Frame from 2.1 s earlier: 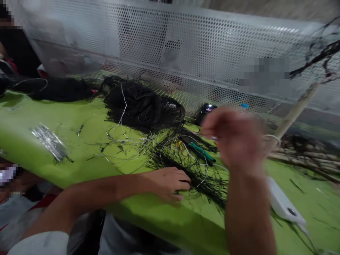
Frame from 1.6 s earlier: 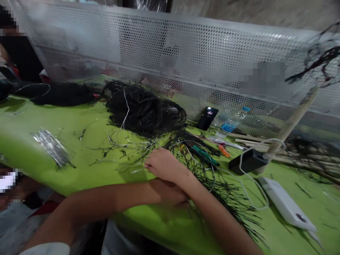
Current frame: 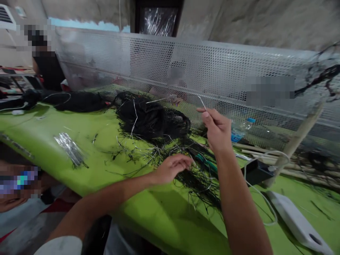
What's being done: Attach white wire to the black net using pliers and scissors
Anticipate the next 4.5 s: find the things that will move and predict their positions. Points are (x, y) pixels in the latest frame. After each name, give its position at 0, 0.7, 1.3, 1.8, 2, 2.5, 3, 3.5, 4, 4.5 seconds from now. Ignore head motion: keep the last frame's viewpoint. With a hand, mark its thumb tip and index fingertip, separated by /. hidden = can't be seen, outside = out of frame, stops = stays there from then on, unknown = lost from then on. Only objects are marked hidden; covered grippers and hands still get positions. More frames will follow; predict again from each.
curved white wire: (186, 96) (191, 127) (189, 142) (181, 114) (166, 111) (157, 113) (152, 115) (156, 124) stops
long kinked white wire: hidden hidden hidden hidden (146, 179) (149, 173) (163, 109) (167, 83) (178, 89) (188, 94)
left hand: (184, 166)/(193, 163) (160, 133)/(167, 131) (168, 144)/(168, 146) (155, 132)/(159, 132) (142, 121)/(145, 120) (140, 120)/(143, 119) (134, 123)/(134, 120) (140, 126)/(138, 126) (139, 146)/(136, 129) (132, 145)/(137, 142)
right hand: (202, 113)/(195, 110) (215, 131)/(208, 132) (215, 154)/(211, 151) (220, 147)/(211, 146) (193, 148)/(190, 148) (159, 171)/(155, 173) (166, 114)/(164, 118) (174, 86)/(168, 83) unknown

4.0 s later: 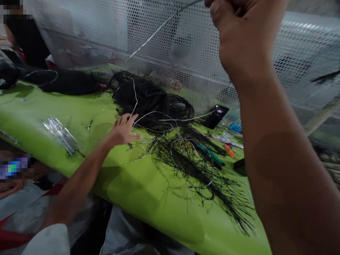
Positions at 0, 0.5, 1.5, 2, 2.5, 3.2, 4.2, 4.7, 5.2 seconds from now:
curved white wire: (157, 112) (157, 112) (159, 101) (157, 105) (158, 102) (155, 112) (146, 114) (135, 113) (125, 113)
long kinked white wire: (193, 65) (203, 73) (271, 78) (263, 85) (260, 89) (245, 85) (226, 21) (232, 91) (154, 95)
left hand: (140, 134)/(136, 116) (131, 133)/(137, 130) (141, 102)/(143, 101) (131, 107)/(140, 105) (138, 98)/(136, 97) (141, 71)/(147, 76) (128, 79)/(128, 84) (97, 54)/(106, 68) (112, 74)/(112, 77)

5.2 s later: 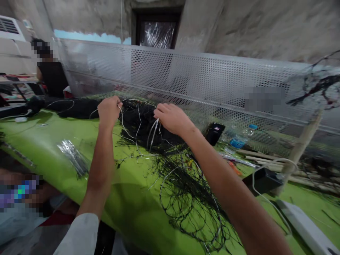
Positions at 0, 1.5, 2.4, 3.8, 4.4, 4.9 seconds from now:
curved white wire: (130, 135) (148, 122) hidden hidden hidden hidden
long kinked white wire: (156, 120) (131, 89) (204, 68) (205, 172) (212, 149) (202, 177)
left hand: (121, 104)/(120, 106) (116, 112)/(113, 112) (152, 75)/(146, 121) (201, 173)/(184, 182) (154, 146)/(136, 159) (166, 170)/(153, 176)
right hand: (156, 116)/(156, 117) (145, 96)/(138, 92) (248, 82)/(235, 103) (207, 169)/(252, 189) (302, 137)/(332, 162) (238, 178)/(269, 206)

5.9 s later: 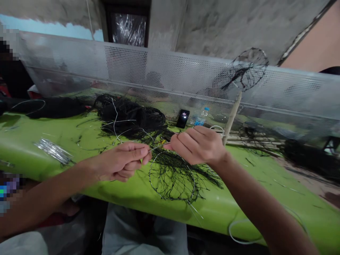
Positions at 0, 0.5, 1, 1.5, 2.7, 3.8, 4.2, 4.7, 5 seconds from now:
long kinked white wire: (157, 147) (159, 134) (166, 139) (160, 148) (159, 138) (150, 111) (162, 112) (153, 94) (145, 87)
left hand: (151, 148)/(142, 160) (146, 138)/(135, 149) (167, 142)/(155, 151) (143, 153)/(135, 161) (143, 134)/(142, 137) (142, 124)/(145, 127) (158, 119)/(159, 121) (153, 98)/(156, 103) (147, 87)/(142, 103)
right hand: (165, 141)/(176, 146) (172, 129)/(188, 136) (172, 137)/(187, 143) (183, 143)/(193, 150) (177, 141)/(178, 145) (180, 145)/(180, 137) (161, 137)/(166, 147) (150, 136)/(162, 143) (144, 134)/(156, 141)

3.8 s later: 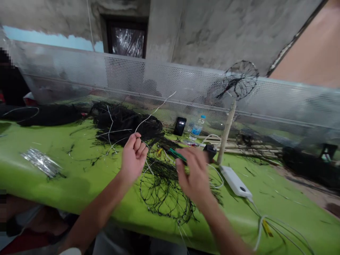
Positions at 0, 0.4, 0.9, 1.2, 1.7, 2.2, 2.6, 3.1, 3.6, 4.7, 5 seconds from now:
black net with wire hoop: (169, 188) (169, 188) (169, 188) (169, 188) (169, 188) (169, 188) (169, 188) (170, 185) (160, 166) (165, 178) (165, 178)
long kinked white wire: (144, 120) (157, 121) (147, 103) (139, 96) (133, 90) (117, 87) (121, 92) (128, 102) (137, 119) (139, 124) (143, 128)
left hand: (136, 134)/(139, 137) (153, 128)/(154, 131) (149, 107)/(152, 112) (142, 97)/(137, 112) (133, 90)/(132, 109) (118, 87)/(121, 105) (124, 91)/(127, 99) (129, 106)/(130, 110) (135, 125)/(137, 128) (143, 127)/(143, 127) (146, 137)/(143, 133)
right hand: (176, 156)/(176, 148) (156, 148)/(161, 158) (145, 146)/(158, 153) (139, 143)/(151, 151) (133, 141)/(141, 153) (130, 144)/(140, 156) (136, 152)/(148, 162) (174, 171)/(176, 173) (151, 152)/(151, 149) (184, 189)/(188, 194) (174, 169)/(177, 169)

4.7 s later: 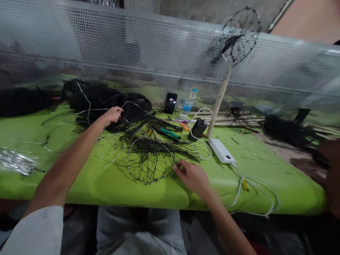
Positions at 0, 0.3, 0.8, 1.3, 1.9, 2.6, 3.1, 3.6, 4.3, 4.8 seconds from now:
black net with wire hoop: (157, 157) (156, 157) (164, 140) (140, 125) (134, 131) (137, 135) (147, 150) (144, 150) (152, 151) (151, 150)
long kinked white wire: (123, 105) (129, 109) (126, 108) hidden hidden hidden hidden hidden hidden hidden
red and yellow scissors: hidden hidden hidden hidden hidden hidden hidden hidden (251, 155) (283, 141)
left hand: (129, 108)/(129, 108) (133, 119)/(130, 114) (161, 145)/(169, 129) (144, 90)/(147, 95) (141, 88)/(144, 90) (141, 94)/(142, 97) (148, 119)/(145, 121) (139, 113)/(144, 111) (143, 111)/(145, 115) (145, 104)/(146, 109)
right hand: (175, 165)/(179, 169) (165, 148)/(168, 148) (167, 103)/(168, 112) (173, 73)/(170, 71) (147, 92)/(145, 94) (143, 104)/(143, 109) (148, 127)/(157, 132) (144, 124)/(145, 130) unknown

